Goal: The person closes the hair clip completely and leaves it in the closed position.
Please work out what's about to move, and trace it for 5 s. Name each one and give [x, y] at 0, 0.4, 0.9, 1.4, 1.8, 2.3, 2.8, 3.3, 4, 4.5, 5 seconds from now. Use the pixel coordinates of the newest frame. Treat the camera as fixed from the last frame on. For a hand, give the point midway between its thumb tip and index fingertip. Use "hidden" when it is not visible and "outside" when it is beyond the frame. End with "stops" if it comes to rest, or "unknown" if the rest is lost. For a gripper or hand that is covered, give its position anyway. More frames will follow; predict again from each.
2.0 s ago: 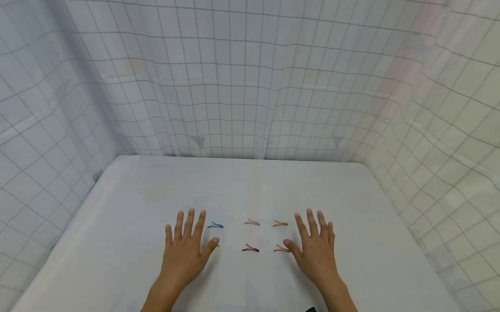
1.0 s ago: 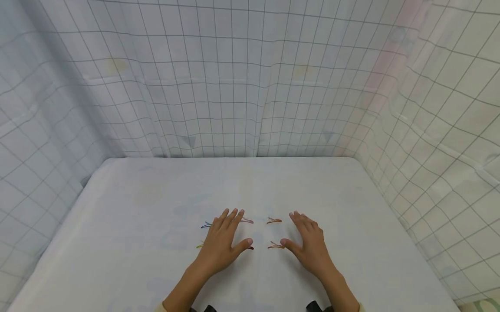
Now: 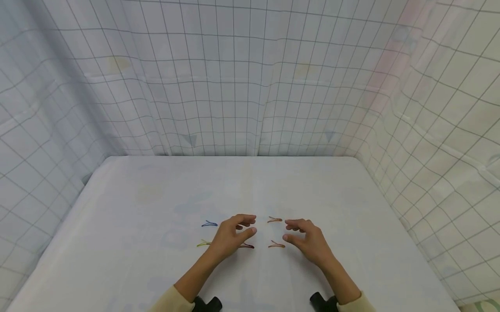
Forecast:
orange snap hair clip: [277, 245] [277, 245] [277, 245] [277, 245] [277, 245] [276, 246] [275, 246] [275, 246] [276, 245] [276, 238] [276, 226]
left hand: [248, 223] [251, 226] [254, 230] [258, 234] [259, 240] [260, 243] [262, 244] [261, 245] [262, 246] [262, 240] [263, 228]
right hand: [277, 230] [276, 232] [275, 234] [274, 241] [274, 243] [273, 244] [272, 245] [272, 245] [273, 245] [274, 239] [275, 227]

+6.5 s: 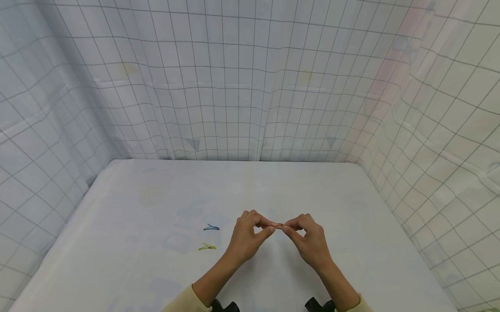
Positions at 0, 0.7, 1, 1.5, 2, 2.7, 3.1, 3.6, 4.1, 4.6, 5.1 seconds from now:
orange snap hair clip: [279, 226] [278, 227] [278, 227] [277, 227] [276, 227] [277, 227] [277, 228] [277, 230] [279, 234] [277, 243] [276, 249]
right hand: [275, 228] [271, 229] [271, 229] [272, 232] [270, 229] [272, 229] [272, 231] [273, 233] [273, 237] [272, 244] [271, 249]

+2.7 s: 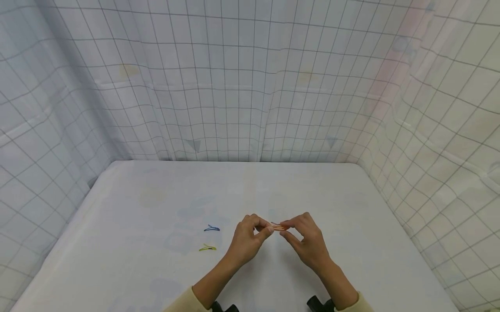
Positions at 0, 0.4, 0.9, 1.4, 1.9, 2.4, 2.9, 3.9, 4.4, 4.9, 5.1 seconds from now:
orange snap hair clip: [278, 228] [278, 229] [278, 231] [279, 235] [278, 244] [277, 250] stops
left hand: [265, 230] [267, 229] [266, 231] [264, 231] [262, 230] [261, 230] [261, 229] [258, 217] [261, 218] stops
right hand: [273, 230] [273, 232] [274, 233] [273, 238] [273, 245] [272, 250] [271, 251] [276, 227] stops

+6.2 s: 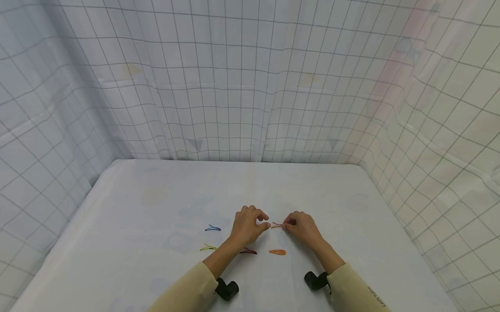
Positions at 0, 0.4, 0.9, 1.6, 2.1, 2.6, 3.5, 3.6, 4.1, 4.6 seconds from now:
orange snap hair clip: [278, 225] [278, 225] [278, 225] [280, 213] [279, 211] [277, 212] stops
right hand: [275, 226] [274, 226] [276, 225] [278, 214] [276, 213] [273, 213] [268, 212] stops

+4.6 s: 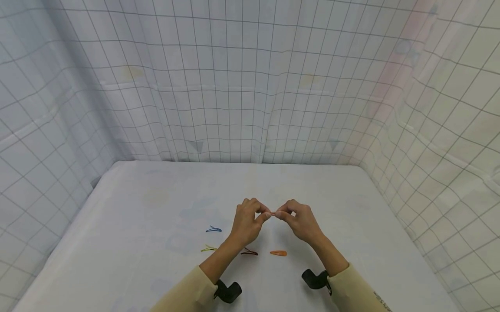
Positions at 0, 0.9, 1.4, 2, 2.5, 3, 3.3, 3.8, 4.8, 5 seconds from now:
orange snap hair clip: [274, 213] [275, 212] [275, 212] [277, 212] [276, 211] [277, 222] [279, 224] [278, 228] stops
left hand: [263, 214] [261, 214] [261, 214] [263, 214] [262, 212] [258, 210] [257, 209] [256, 209] [251, 213] [247, 217]
right hand: [268, 215] [269, 212] [270, 213] [271, 215] [271, 215] [272, 223] [275, 227] stops

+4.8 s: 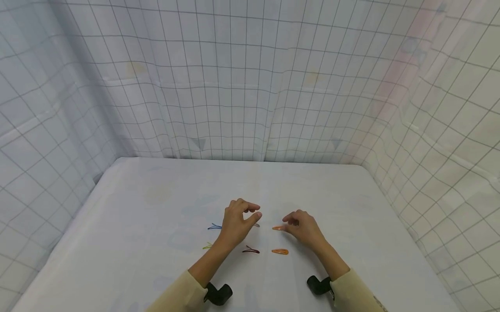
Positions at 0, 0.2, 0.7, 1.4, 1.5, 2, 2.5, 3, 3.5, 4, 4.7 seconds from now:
dark red snap hair clip: [251, 250] [251, 250] [251, 250] [251, 250] [251, 250] [251, 250] [251, 250] [251, 251] [251, 250] [252, 250] [253, 240]
left hand: [253, 211] [249, 215] [240, 224] [239, 231] [239, 232] [239, 241] [237, 247] [236, 250] [237, 250] [238, 250] [239, 242]
right hand: [274, 225] [272, 225] [264, 227] [258, 234] [257, 234] [253, 245] [250, 250] [249, 251] [249, 252] [249, 252] [251, 242]

